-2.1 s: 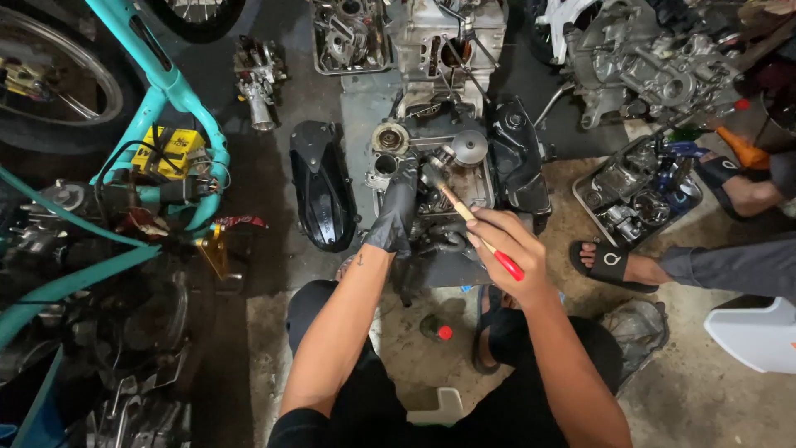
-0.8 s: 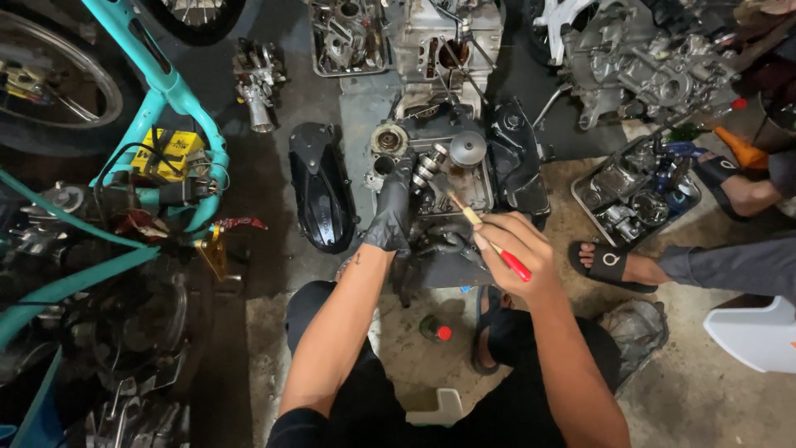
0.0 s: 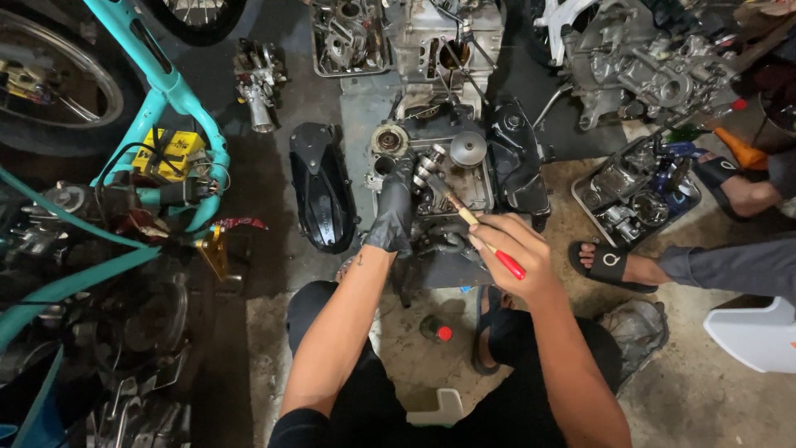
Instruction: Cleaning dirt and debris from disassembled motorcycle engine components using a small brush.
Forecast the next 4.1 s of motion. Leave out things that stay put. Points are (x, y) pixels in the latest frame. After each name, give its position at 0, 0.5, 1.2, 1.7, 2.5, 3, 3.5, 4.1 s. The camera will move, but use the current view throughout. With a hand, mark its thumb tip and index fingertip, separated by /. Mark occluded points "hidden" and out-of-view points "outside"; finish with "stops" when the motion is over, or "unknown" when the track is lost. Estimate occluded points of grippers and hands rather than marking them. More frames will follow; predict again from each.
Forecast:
left hand: (417, 150)/(425, 163) (420, 150)/(426, 165) (423, 147)/(426, 163) (411, 159)/(427, 165) (412, 159)/(430, 165) (408, 156)/(426, 163) (407, 161)/(420, 159) (399, 153)/(415, 153)

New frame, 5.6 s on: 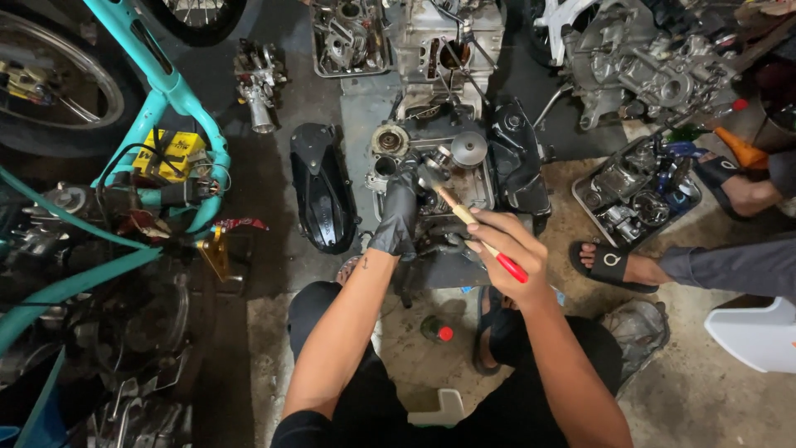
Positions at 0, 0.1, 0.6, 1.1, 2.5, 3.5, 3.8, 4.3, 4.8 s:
small wooden paintbrush with red-tipped handle: (474, 224) (470, 224) (473, 229) (497, 216) (488, 222) (481, 220) (485, 223) (479, 221) (485, 224)
left hand: (412, 163)/(420, 157) (413, 162)/(420, 155) (416, 165)/(419, 156) (418, 165)/(420, 154) (433, 166)/(438, 160) stops
right hand: (471, 235)/(466, 228) (467, 235)/(461, 228) (469, 235)/(463, 230) (496, 225)/(492, 220) (482, 222)/(479, 220) (474, 225)/(471, 216) (478, 226)/(476, 221) (472, 224)/(469, 218) (479, 224)/(476, 221)

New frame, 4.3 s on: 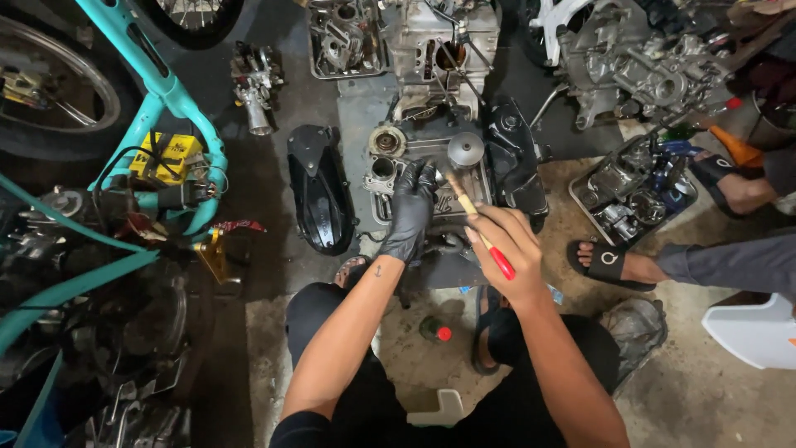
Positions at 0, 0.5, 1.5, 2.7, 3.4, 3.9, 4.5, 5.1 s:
small wooden paintbrush with red-tipped handle: (478, 220) (483, 224) (487, 220) (496, 221) (491, 220) (486, 224) (491, 218) (484, 222)
left hand: (429, 164)/(434, 159) (428, 163)/(431, 159) (431, 164)/(429, 151) (444, 176)/(443, 150) (439, 175)/(440, 151) (428, 173)/(431, 146) (439, 176)/(442, 152) (429, 168)/(431, 151)
right hand: (471, 223)/(467, 217) (478, 223)/(475, 220) (480, 222)/(478, 217) (489, 216)/(486, 215) (486, 217)/(484, 214) stops

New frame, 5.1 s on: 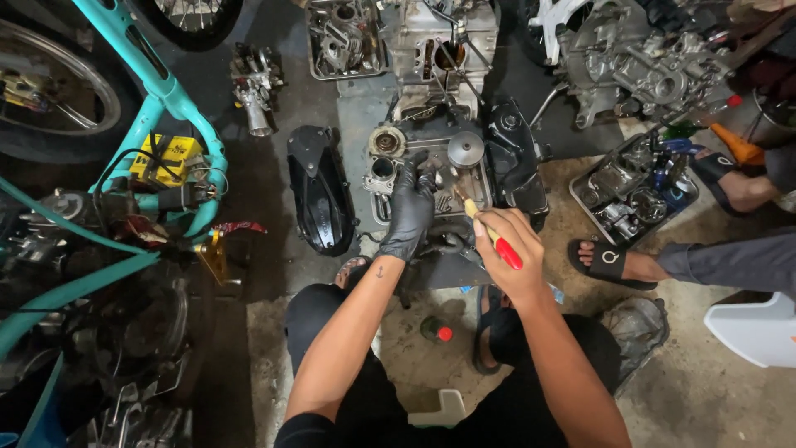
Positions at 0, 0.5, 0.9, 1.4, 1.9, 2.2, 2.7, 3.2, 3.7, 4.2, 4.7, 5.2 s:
left hand: (427, 168)/(428, 151) (428, 173)/(429, 152) (438, 177)/(439, 157) (431, 175)/(435, 157) (419, 167)/(423, 158) (424, 170)/(428, 157) (418, 166)/(421, 152) (427, 172)/(429, 158) (428, 173)/(433, 159) (420, 166)/(423, 153) (416, 170)/(413, 164) (422, 175)/(434, 169)

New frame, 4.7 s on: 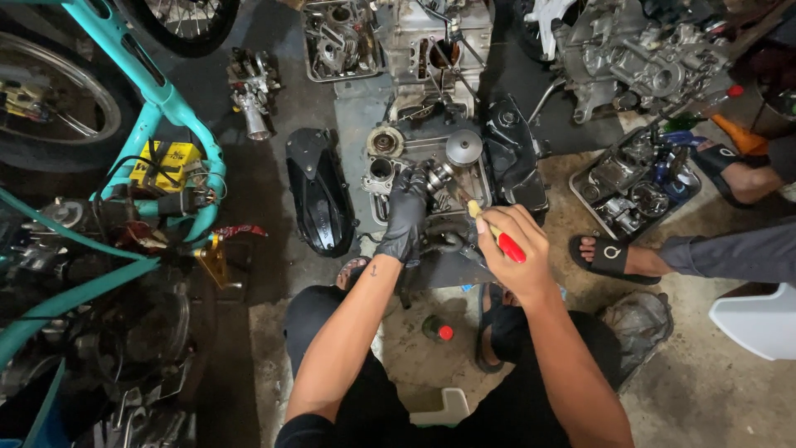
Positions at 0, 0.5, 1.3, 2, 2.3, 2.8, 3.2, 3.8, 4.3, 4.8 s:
left hand: (414, 170)/(412, 165) (420, 175)/(432, 170) (425, 174)/(420, 163) (430, 176)/(431, 160) (427, 180)/(430, 158) (426, 176)/(429, 159) (429, 178)/(433, 160) (437, 179)/(439, 156) (438, 179)/(440, 168) (437, 186)/(439, 162)

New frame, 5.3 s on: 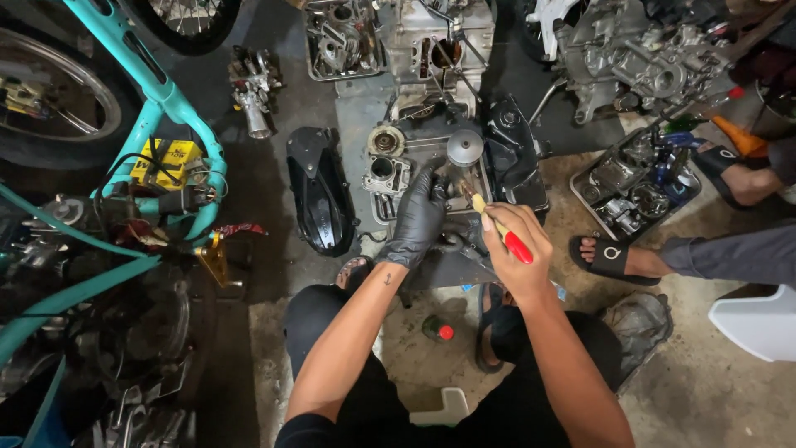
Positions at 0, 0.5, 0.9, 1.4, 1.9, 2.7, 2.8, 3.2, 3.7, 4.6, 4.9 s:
left hand: (441, 183)/(445, 160) (441, 188)/(446, 165) (423, 177)/(428, 155) (426, 184)/(431, 159) (428, 181)/(434, 155) (421, 172)/(427, 156) (425, 177)/(431, 159) (421, 172)/(426, 159) (418, 169)/(422, 159) (429, 182)/(434, 159) (421, 177)/(426, 156)
right hand: (486, 214)/(485, 211) (491, 214)/(490, 209) (480, 218)/(480, 217) (478, 216)/(478, 216) (480, 215)/(478, 214) (479, 221)/(477, 218) (474, 222)/(472, 220) (475, 223)/(473, 220) (475, 223)/(474, 223) (471, 217)/(468, 211) (477, 221)/(476, 222)

